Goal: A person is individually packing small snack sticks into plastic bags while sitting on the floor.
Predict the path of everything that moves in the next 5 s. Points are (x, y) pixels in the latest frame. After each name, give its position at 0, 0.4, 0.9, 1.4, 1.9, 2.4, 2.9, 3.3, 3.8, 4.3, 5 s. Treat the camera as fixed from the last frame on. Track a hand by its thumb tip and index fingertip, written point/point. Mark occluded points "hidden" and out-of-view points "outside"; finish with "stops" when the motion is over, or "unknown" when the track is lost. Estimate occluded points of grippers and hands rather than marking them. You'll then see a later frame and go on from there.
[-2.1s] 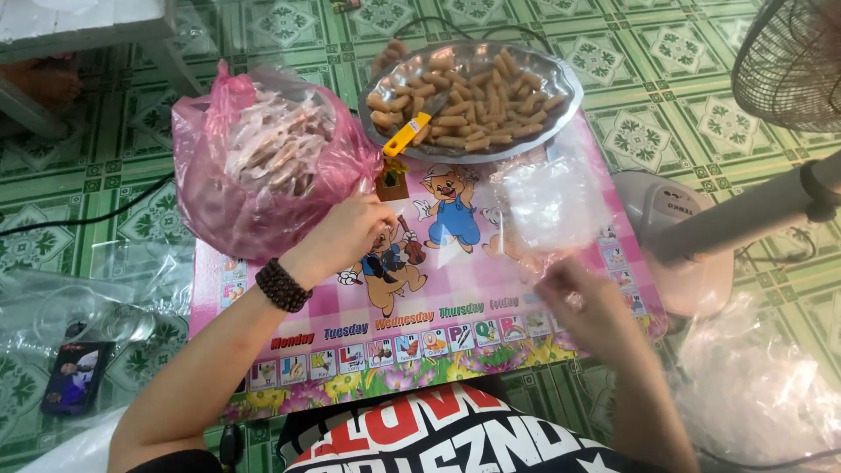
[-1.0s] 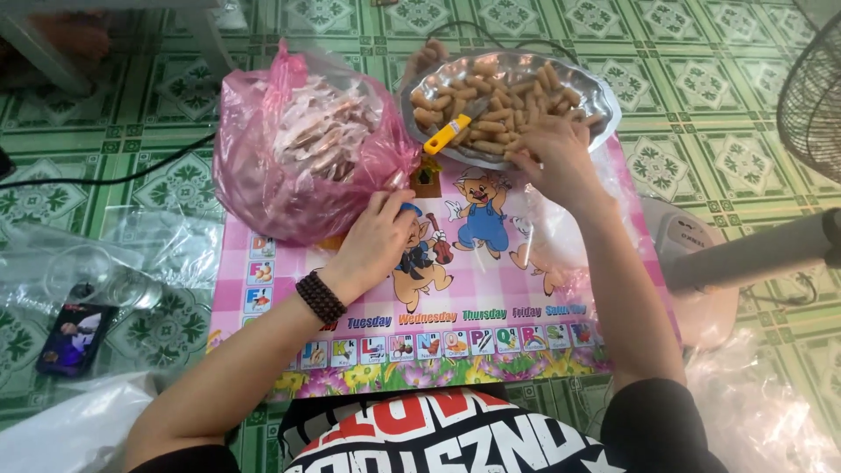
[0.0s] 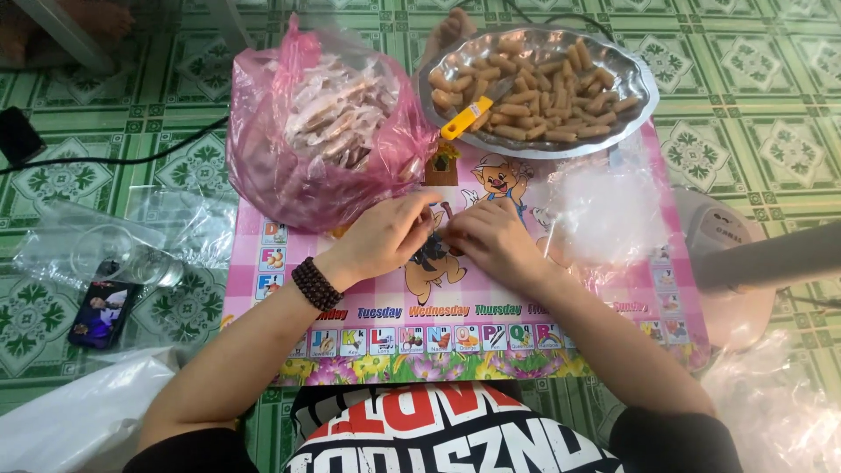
left hand: (431, 223)/(442, 196) (444, 293)/(436, 230) (433, 225)/(427, 228) (437, 229)/(440, 218) (444, 227)/(442, 219) (438, 236)/(436, 225) (439, 235)/(432, 225) (441, 230)/(432, 228) (440, 225)/(436, 223) (440, 222)/(436, 220) (442, 219)/(443, 215)
right hand: (448, 240)/(446, 233) (460, 278)/(457, 238) (467, 241)/(458, 220) (469, 227)/(463, 194) (452, 237)/(449, 227) (451, 238)/(447, 226) (449, 234)/(448, 225) (449, 231)/(446, 218) stops

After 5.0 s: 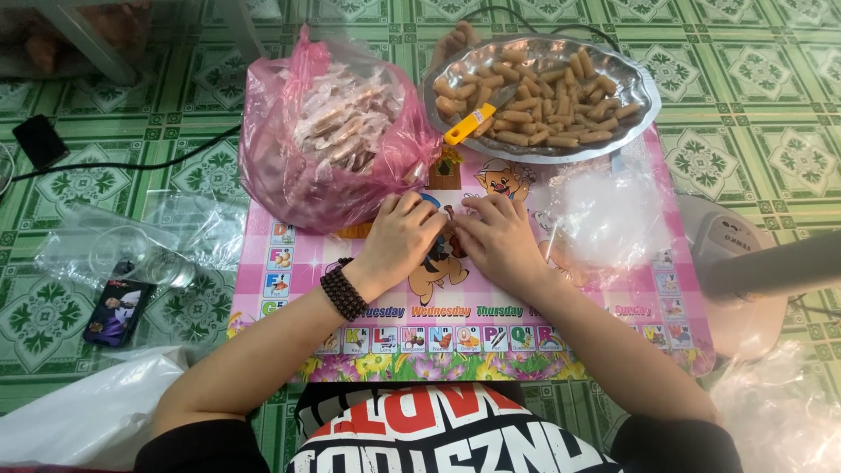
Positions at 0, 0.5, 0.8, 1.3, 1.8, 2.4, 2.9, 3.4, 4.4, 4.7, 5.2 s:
small brown snack stick: (449, 225) (447, 217) (446, 214) (449, 210) (449, 205) (451, 212) (454, 222) (456, 231) (463, 234) (456, 227) (452, 235)
small clear plastic wrapper: (449, 219) (447, 214) (446, 211) (449, 208) (448, 202) (451, 211) (454, 222) (456, 231) (470, 231) (457, 227) (452, 235)
left hand: (445, 219)/(446, 216) (452, 222)/(448, 206) (445, 222)/(446, 201) (442, 217)/(448, 204) (445, 218)/(448, 196) (449, 224)/(446, 214) (444, 226)/(448, 214) (450, 237)/(462, 217) (453, 243)/(458, 215) (447, 231)/(449, 197) (441, 240)/(461, 212)
right hand: (456, 228)/(453, 217) (454, 230)/(450, 211) (455, 227)/(450, 207) (456, 227)/(449, 201) (453, 225)/(448, 196) (453, 233)/(448, 210) (465, 230)/(459, 212) (471, 241)/(462, 214) (466, 250)/(461, 221) (469, 249)/(469, 200) (506, 233)/(475, 218)

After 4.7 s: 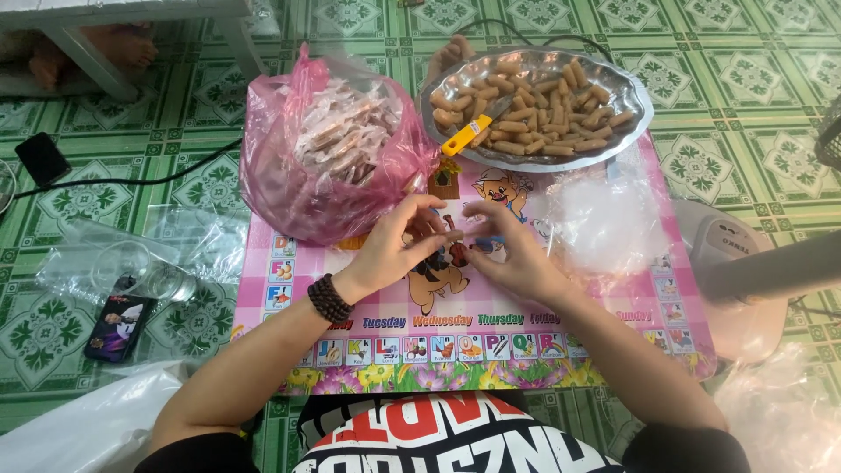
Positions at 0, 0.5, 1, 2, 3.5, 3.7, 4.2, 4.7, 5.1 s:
left hand: (444, 239)/(446, 206) (439, 248)/(458, 220) (432, 228)/(438, 184) (438, 249)/(436, 238) (440, 243)/(439, 237) (443, 243)/(435, 241) (434, 231)/(435, 232) (426, 229)/(436, 231) (430, 229)/(432, 227)
right hand: (466, 256)/(465, 208) (503, 240)/(472, 226) (460, 247)/(455, 234) (456, 249)/(446, 241) (453, 247)/(446, 239) (450, 245)/(445, 235) (447, 244)/(441, 229) (451, 242)/(442, 223) (454, 241)/(445, 219)

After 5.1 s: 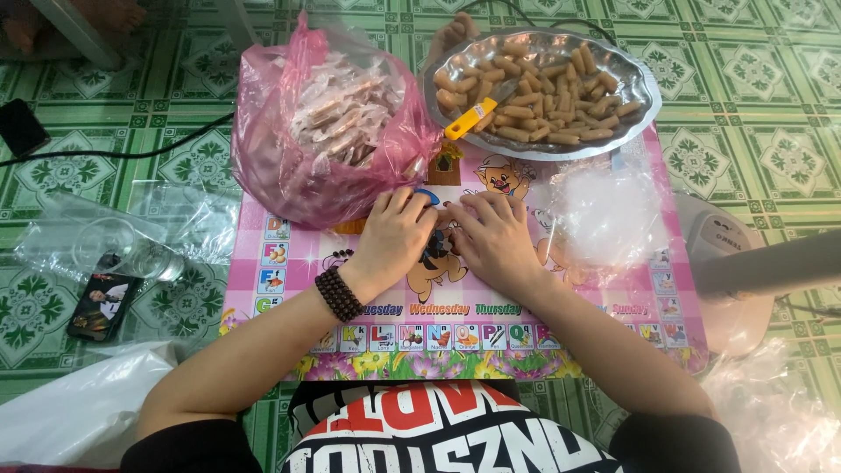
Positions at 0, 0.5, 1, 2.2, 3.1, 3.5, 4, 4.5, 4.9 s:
small brown snack stick: (443, 214) (440, 215) (446, 224) (453, 228) (450, 227) (450, 225) (452, 229) stops
small clear plastic wrapper: (443, 213) (440, 214) (446, 224) (453, 228) (450, 226) (444, 214) (449, 225) (452, 233) (457, 232)
left hand: (431, 214)/(433, 212) (432, 213)/(432, 212) (429, 221)/(436, 222) (449, 232)/(451, 226) (450, 223)/(464, 205) (441, 236)/(459, 170) (442, 219)/(455, 209) (447, 241)/(449, 231) (449, 237)/(457, 227)
right hand: (456, 227)/(447, 204) (452, 229)/(447, 207) (448, 238)/(446, 203) (458, 243)/(449, 222) (455, 239)/(442, 235) (463, 237)/(447, 232) (465, 239)/(450, 236) (459, 240)/(454, 233) (467, 238)/(457, 228)

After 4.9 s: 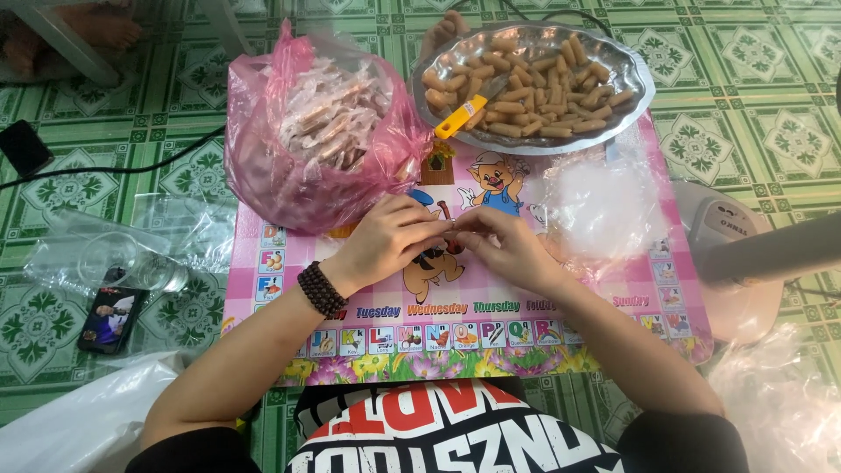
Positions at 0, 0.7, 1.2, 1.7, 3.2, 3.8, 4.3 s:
small clear plastic wrapper: (449, 231) (435, 218) (446, 223) hidden (449, 243) (452, 236) (451, 224)
left hand: (442, 237)/(450, 226) (444, 221)/(436, 188) (444, 224)/(450, 210) (448, 227)/(465, 215) (443, 233)/(451, 239) (444, 228)/(449, 229) (453, 230)/(449, 211)
right hand: (460, 236)/(450, 227) (449, 241)/(446, 231) (449, 236)/(446, 230) (453, 232)/(449, 223) (450, 255)/(448, 252) (457, 254)/(470, 251) (447, 232)/(448, 219)

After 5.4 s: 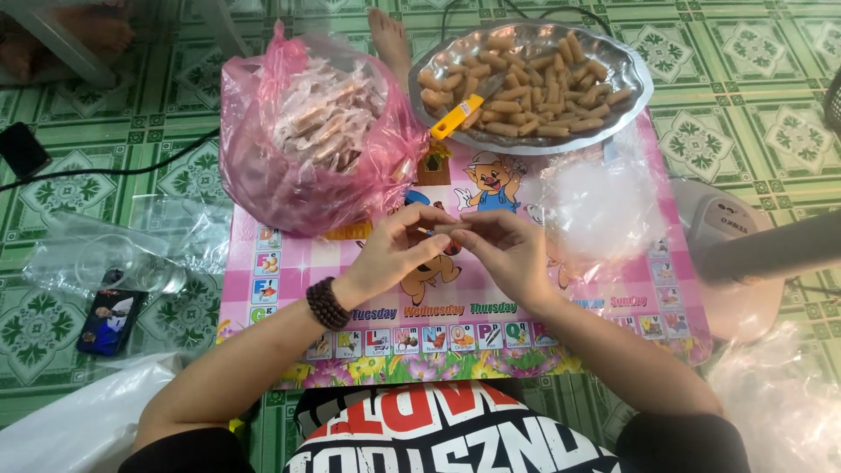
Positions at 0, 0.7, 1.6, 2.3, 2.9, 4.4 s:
small brown snack stick: (448, 229) (435, 208) (446, 214) stops
small clear plastic wrapper: (448, 229) (432, 208) (443, 214) stops
small clear plastic sheet: hidden hidden (461, 200) (439, 204) stops
left hand: (451, 242)/(458, 219) (430, 213)/(438, 196) (441, 224)/(445, 206) (440, 231)/(447, 221) (436, 222)/(438, 213) (431, 215)/(445, 205)
right hand: (442, 233)/(450, 217) (522, 181)/(526, 170) (462, 235)/(456, 213) (475, 252)/(454, 208) (468, 246)/(453, 224) (462, 223)/(452, 200)

